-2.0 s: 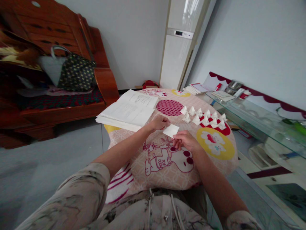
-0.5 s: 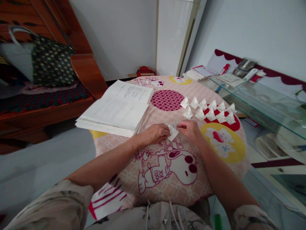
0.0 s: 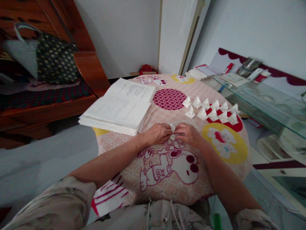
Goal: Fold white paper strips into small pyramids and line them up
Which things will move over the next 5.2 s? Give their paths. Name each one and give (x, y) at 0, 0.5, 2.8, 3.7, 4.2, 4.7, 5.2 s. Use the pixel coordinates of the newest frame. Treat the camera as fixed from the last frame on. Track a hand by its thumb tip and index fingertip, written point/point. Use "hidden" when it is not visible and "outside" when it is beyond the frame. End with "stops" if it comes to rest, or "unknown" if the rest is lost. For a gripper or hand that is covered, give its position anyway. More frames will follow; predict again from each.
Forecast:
left hand: (170, 136)/(170, 138) (169, 128)/(167, 132) (170, 135)/(172, 134) (170, 135)/(171, 134) (164, 133)/(170, 129) (165, 129)/(166, 127) (165, 128)/(166, 126)
right hand: (175, 136)/(174, 138) (176, 129)/(175, 132) (179, 125)/(181, 131) (184, 130)/(183, 130) (173, 128)/(172, 127) (170, 131)/(171, 128) (170, 130)/(171, 128)

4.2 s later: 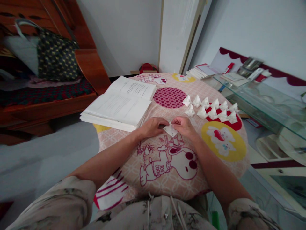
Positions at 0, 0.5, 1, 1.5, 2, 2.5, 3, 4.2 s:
white folded paper piece: (171, 130) (170, 130) (170, 130) (169, 130) (171, 128) (174, 127) (174, 126) (172, 124)
left hand: (164, 131)/(170, 127) (165, 126)/(166, 124) (165, 126)/(166, 124) (163, 128)/(167, 124) (164, 125)/(169, 125) (172, 124)/(168, 125) (173, 126)/(171, 128) (173, 122)/(167, 126)
right hand: (173, 126)/(171, 125) (170, 129)/(171, 126) (170, 128)/(171, 126) (170, 128)/(171, 127) (174, 129)/(174, 126) (173, 124)/(175, 124) (173, 125)/(173, 127) (178, 123)/(182, 128)

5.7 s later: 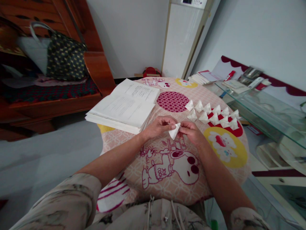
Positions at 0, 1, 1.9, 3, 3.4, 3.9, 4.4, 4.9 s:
left hand: (179, 127)/(176, 130) (174, 136)/(173, 135) (166, 132)/(161, 134) (165, 133)/(168, 128) (166, 136)/(170, 141) stops
right hand: (178, 129)/(176, 130) (176, 137)/(176, 137) (174, 133)/(176, 136) (173, 134)/(176, 134) (175, 133)/(177, 133) (175, 133)/(176, 134) stops

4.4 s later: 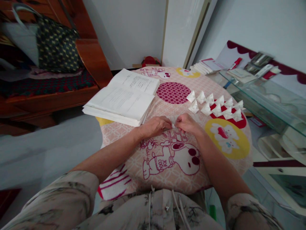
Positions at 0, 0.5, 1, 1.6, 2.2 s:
white folded paper piece: (173, 126) (173, 125) (173, 125) (172, 123) (179, 116)
left hand: (167, 128)/(172, 132) (167, 128)/(172, 131) (168, 127)/(172, 130) (170, 124)/(169, 122) (176, 119)/(172, 121)
right hand: (177, 126)/(177, 128) (176, 127)/(177, 127) (175, 124)/(177, 125) (178, 116)/(178, 121) (184, 117)/(183, 120)

